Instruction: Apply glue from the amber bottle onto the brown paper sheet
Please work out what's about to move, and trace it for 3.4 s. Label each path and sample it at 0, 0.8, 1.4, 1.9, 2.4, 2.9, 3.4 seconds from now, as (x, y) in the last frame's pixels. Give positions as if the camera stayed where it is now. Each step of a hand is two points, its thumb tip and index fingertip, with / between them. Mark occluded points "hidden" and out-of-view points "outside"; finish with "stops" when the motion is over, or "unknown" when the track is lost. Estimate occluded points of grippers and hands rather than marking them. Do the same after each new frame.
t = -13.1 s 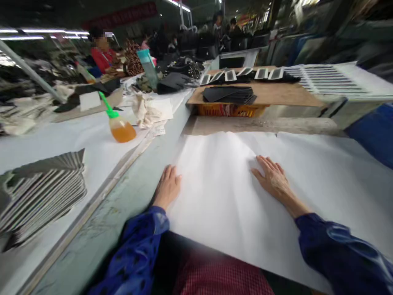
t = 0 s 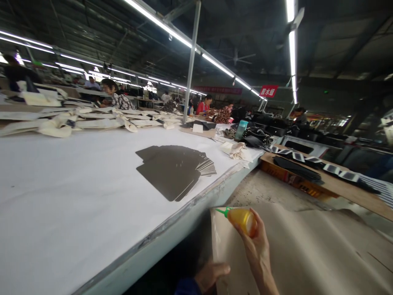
amber glue bottle with green nozzle: (241, 220) (237, 225) (231, 223) (231, 226) (242, 228) (237, 228) hidden
large brown paper sheet with white side: (295, 254) (295, 250) (290, 248) (286, 244) (288, 247) (288, 246) (286, 244)
left hand: (229, 270)/(234, 261) (213, 230)/(216, 222) (216, 229)/(213, 217) (215, 232)/(215, 221) (214, 233)/(217, 224) stops
right hand: (238, 224)/(252, 210) (235, 226)/(247, 217) (227, 225)/(239, 215) (230, 227)/(241, 219) (234, 226)/(249, 221) (232, 228)/(247, 223) unknown

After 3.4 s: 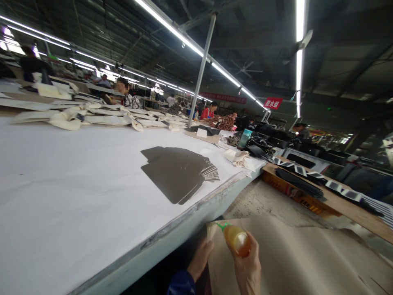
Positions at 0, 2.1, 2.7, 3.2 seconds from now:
amber glue bottle with green nozzle: hidden hidden (265, 236) (272, 232)
large brown paper sheet with white side: (290, 261) (298, 267) stops

